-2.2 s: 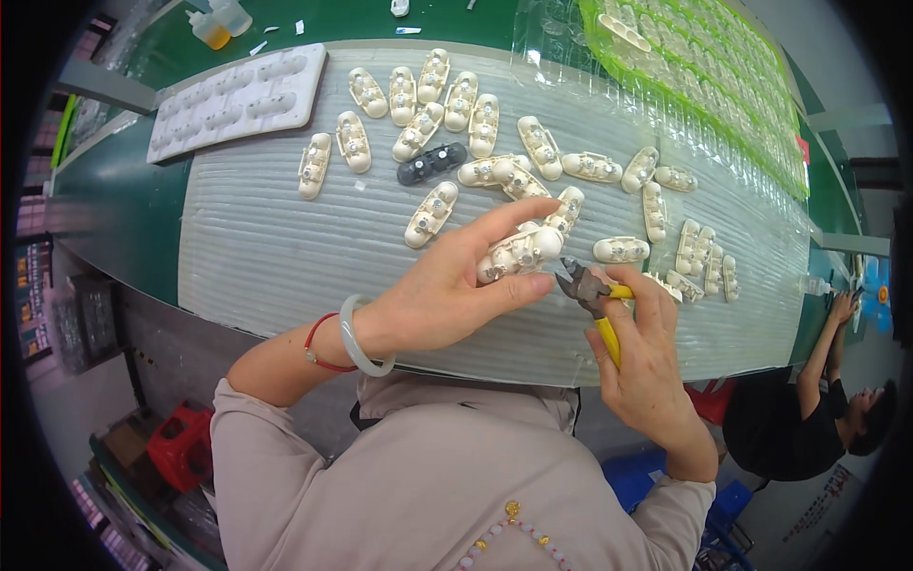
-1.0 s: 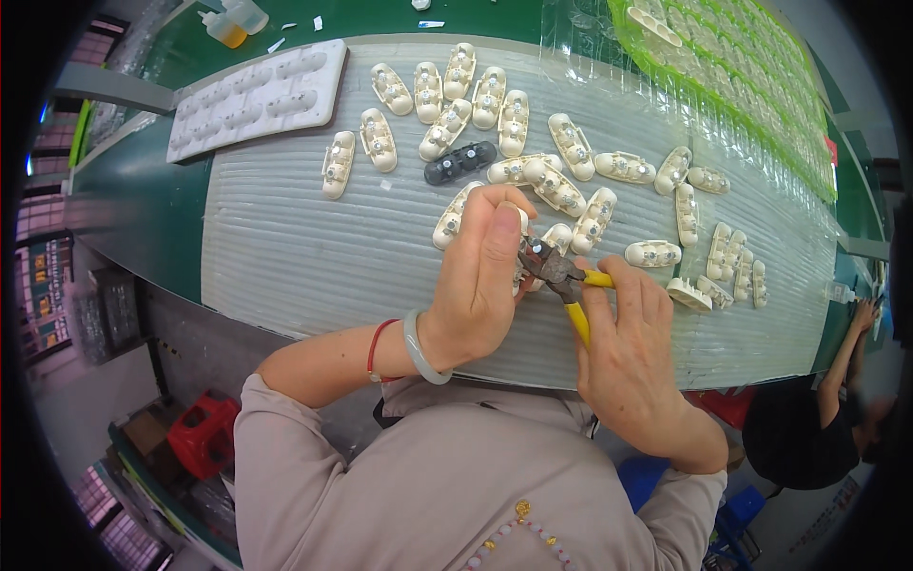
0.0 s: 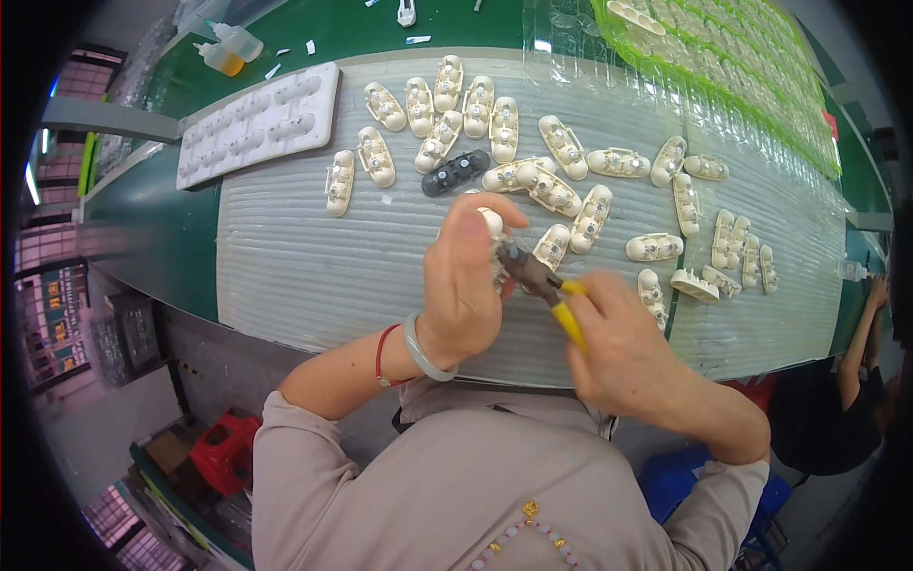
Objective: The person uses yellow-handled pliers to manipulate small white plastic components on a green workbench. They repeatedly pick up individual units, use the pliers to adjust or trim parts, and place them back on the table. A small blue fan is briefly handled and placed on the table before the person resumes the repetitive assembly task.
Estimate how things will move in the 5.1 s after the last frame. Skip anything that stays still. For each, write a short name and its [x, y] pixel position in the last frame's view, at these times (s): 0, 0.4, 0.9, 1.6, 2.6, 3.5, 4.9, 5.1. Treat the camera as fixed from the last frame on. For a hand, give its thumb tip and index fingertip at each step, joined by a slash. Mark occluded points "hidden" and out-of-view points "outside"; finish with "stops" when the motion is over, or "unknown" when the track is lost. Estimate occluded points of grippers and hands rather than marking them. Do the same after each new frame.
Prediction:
yellow-handled pliers: [545, 283] [566, 262] [568, 234] [557, 251] [578, 276] [538, 277] [526, 289] [525, 289]
white oval plastic component: [495, 248] [493, 243] [508, 258] [505, 279] [485, 258] [488, 259] [479, 256] [480, 259]
left hand: [465, 215]/[517, 220] [458, 192]/[517, 207] [578, 286]/[536, 240] [565, 307]/[527, 260] [438, 200]/[501, 228] [457, 211]/[512, 229] [442, 215]/[500, 224] [444, 217]/[499, 228]
right hand: [574, 343]/[568, 318] [611, 324]/[586, 292] [585, 294]/[584, 259] [556, 390]/[551, 313] [597, 366]/[586, 305] [588, 348]/[566, 294] [569, 337]/[576, 264] [569, 345]/[577, 263]

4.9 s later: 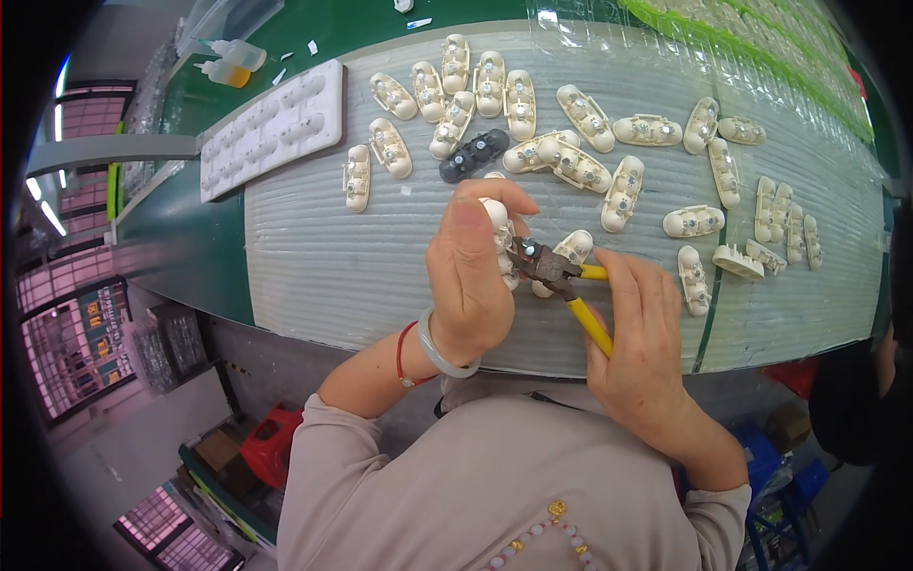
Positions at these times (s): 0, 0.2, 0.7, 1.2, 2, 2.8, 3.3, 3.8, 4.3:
yellow-handled pliers: [559, 273] [559, 273] [559, 278] [553, 276] [571, 261] [611, 265] [587, 287] [576, 272] [567, 280]
white oval plastic component: [502, 243] [504, 246] [515, 253] [508, 249] [515, 242] [510, 237] [489, 241] [496, 237] [479, 256]
left hand: [457, 202]/[524, 206] [460, 204]/[524, 211] [481, 228]/[528, 221] [469, 227]/[521, 219] [483, 187]/[550, 214] [475, 165]/[559, 196] [426, 196]/[506, 208] [430, 194]/[504, 201] [470, 279]/[482, 220]
right hand: [607, 322]/[610, 244] [608, 331]/[611, 244] [608, 331]/[613, 247] [606, 327]/[615, 247] [634, 323]/[618, 268] [667, 334]/[649, 264] [648, 339]/[651, 254] [642, 304]/[650, 231] [628, 321]/[643, 254]

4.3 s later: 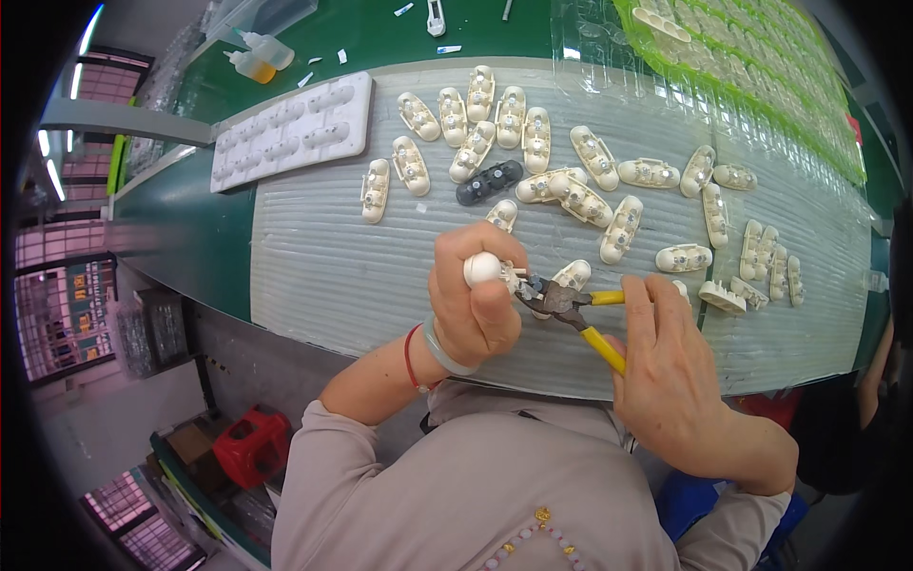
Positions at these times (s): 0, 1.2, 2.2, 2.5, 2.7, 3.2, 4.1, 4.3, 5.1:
yellow-handled pliers: [565, 304] [568, 318] [581, 308] [572, 310] [566, 314] [570, 298] [625, 302] [612, 308] [596, 303]
white oval plastic component: [495, 274] [489, 265] [510, 316] [510, 322] [509, 323] [510, 310] [495, 294] [512, 317] [531, 319]
left hand: [490, 293]/[497, 242] [452, 266]/[486, 237] [547, 328]/[522, 274] [541, 327]/[516, 277] [536, 327]/[514, 279] [541, 317]/[511, 267] [527, 313]/[495, 237] [522, 310]/[526, 259] [521, 272]/[586, 286]
right hand: [619, 345]/[637, 285] [625, 372]/[625, 333] [669, 324]/[654, 266] [665, 312]/[648, 273] [656, 312]/[645, 285] [654, 294]/[652, 271] [658, 336]/[655, 307] [651, 345]/[651, 297] [656, 300]/[661, 261]

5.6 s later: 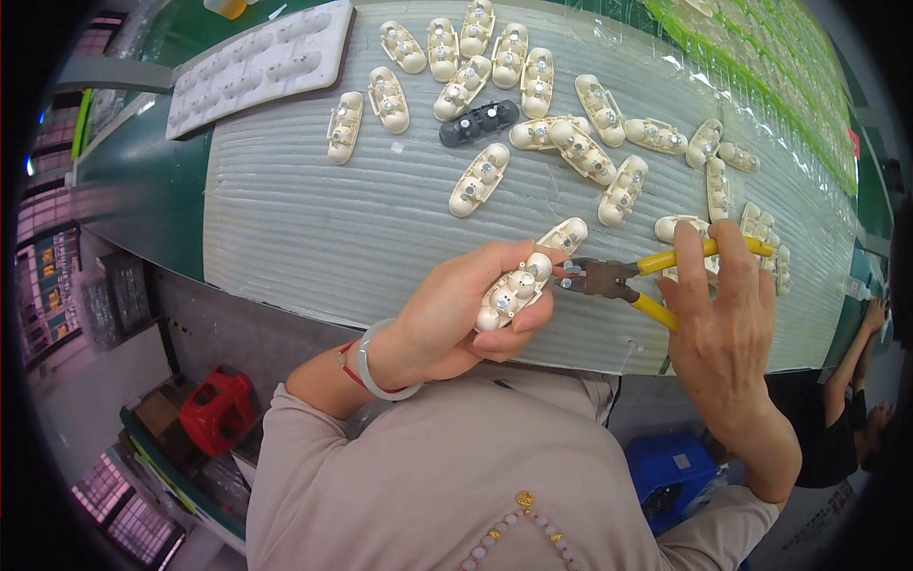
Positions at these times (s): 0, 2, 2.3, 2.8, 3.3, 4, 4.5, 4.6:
yellow-handled pliers: [609, 280] [621, 285] [621, 289] [574, 297] [579, 299] [616, 270] [614, 285] [616, 284]
white oval plastic component: [515, 291] [524, 308] [517, 276] [512, 270] [493, 259] [562, 246] [563, 295] [565, 291]
left hand: [523, 245]/[568, 271] [518, 249]/[565, 273] [489, 210]/[548, 233] [473, 219]/[516, 208] [466, 270]/[494, 207] [566, 284]/[574, 197] [558, 311]/[582, 232] [563, 313]/[580, 227]
right hand: [682, 276]/[688, 231] [669, 304]/[668, 269] [656, 338]/[656, 290] [631, 342]/[626, 299] [639, 331]/[658, 266] [653, 306]/[685, 250] [646, 312]/[676, 256] [646, 314]/[676, 259]

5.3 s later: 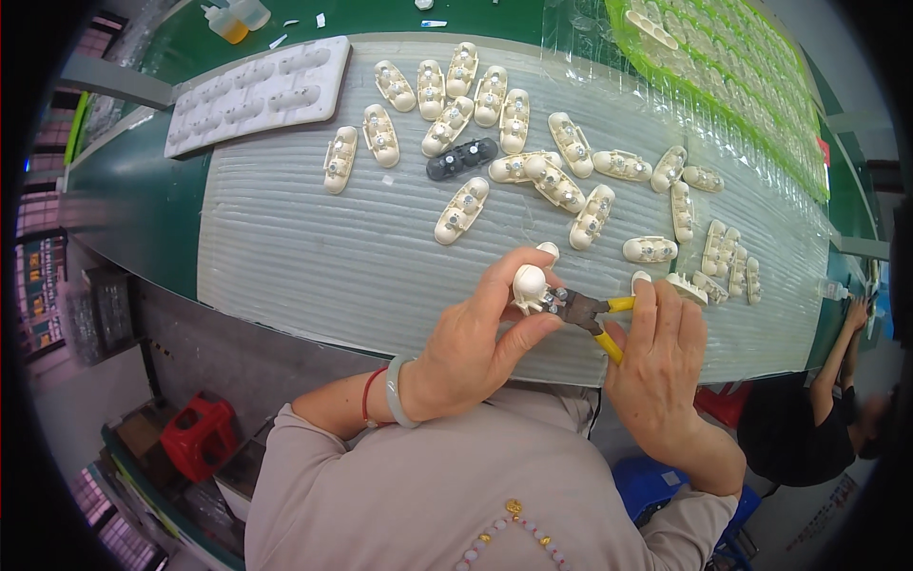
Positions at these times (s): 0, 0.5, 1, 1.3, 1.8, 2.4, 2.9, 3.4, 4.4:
yellow-handled pliers: [585, 311] [577, 313] [570, 333] [583, 334] [621, 293] [539, 272] [541, 271] [538, 276] [537, 267]
white oval plastic component: [531, 290] [525, 294] [522, 311] [519, 326] [492, 302] [505, 81] [587, 123] [599, 120] [564, 37]
left hand: [551, 323]/[545, 254] [541, 321]/[544, 268] [536, 335]/[535, 279] [523, 349]/[539, 294] [502, 333]/[517, 259] [484, 69]/[506, 75] [554, 133]/[568, 109] [543, 122]/[557, 102] [535, 15]/[536, 20]
right hand: [623, 333]/[643, 280] [623, 327]/[635, 280] [611, 380]/[614, 337] [619, 389]/[613, 349] [631, 365]/[607, 332] [537, 333]/[513, 312] stops

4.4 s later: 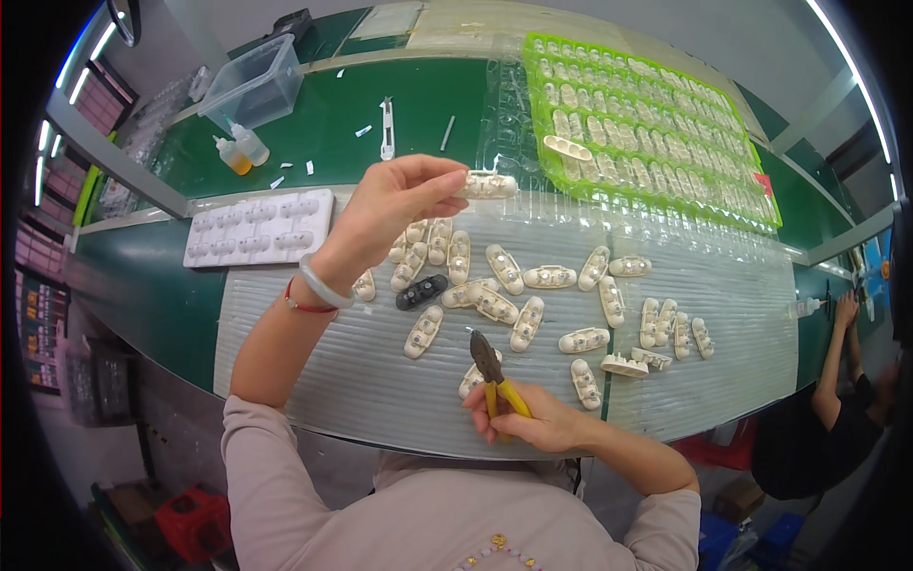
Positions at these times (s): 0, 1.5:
yellow-handled pliers: [489, 368] [508, 367]
white oval plastic component: [484, 186] [542, 137]
left hand: [457, 175]/[464, 173] [526, 91]/[513, 112]

